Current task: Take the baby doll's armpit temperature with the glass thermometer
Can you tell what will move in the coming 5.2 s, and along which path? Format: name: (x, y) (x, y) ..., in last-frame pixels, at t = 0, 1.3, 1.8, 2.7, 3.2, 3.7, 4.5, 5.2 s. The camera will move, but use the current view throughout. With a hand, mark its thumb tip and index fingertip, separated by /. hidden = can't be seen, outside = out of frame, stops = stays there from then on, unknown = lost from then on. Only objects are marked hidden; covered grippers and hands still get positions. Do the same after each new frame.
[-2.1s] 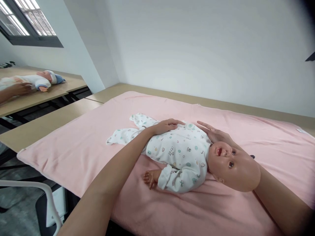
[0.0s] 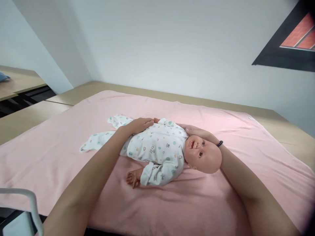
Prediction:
glass thermometer with blue end: hidden hidden hidden hidden hidden (156, 92) (169, 98) (167, 96)
white patterned baby top: (161, 149) (160, 152) (158, 156) stops
left hand: (154, 121)/(156, 122) (135, 148)/(132, 149) (139, 148)/(139, 147) (141, 137)/(139, 112) (138, 140)/(138, 114) (132, 113)/(138, 95) (126, 93)/(128, 107) (127, 100)/(128, 100)

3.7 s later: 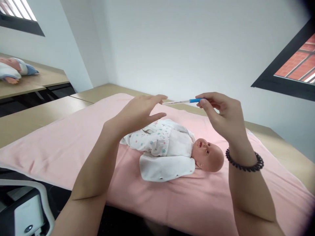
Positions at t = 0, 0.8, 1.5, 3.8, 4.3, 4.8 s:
glass thermometer with blue end: (183, 102) (197, 106) (196, 105) (253, 95) (193, 113) (230, 104)
left hand: (163, 114)/(166, 102) (173, 101)/(168, 109) (170, 105)/(169, 105) unknown
right hand: (204, 100)/(197, 99) (224, 104)/(213, 116) (211, 110)/(210, 105) (232, 103)/(225, 105) (217, 114)/(215, 112) (236, 109)/(236, 109)

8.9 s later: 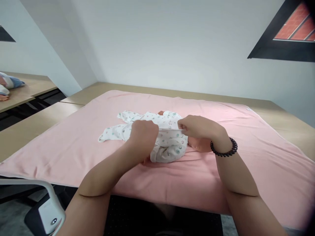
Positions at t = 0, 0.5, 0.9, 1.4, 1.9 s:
left hand: (155, 141)/(148, 139) (175, 125)/(175, 123) (181, 130)/(183, 128) (181, 130)/(182, 129) (181, 130)/(181, 129)

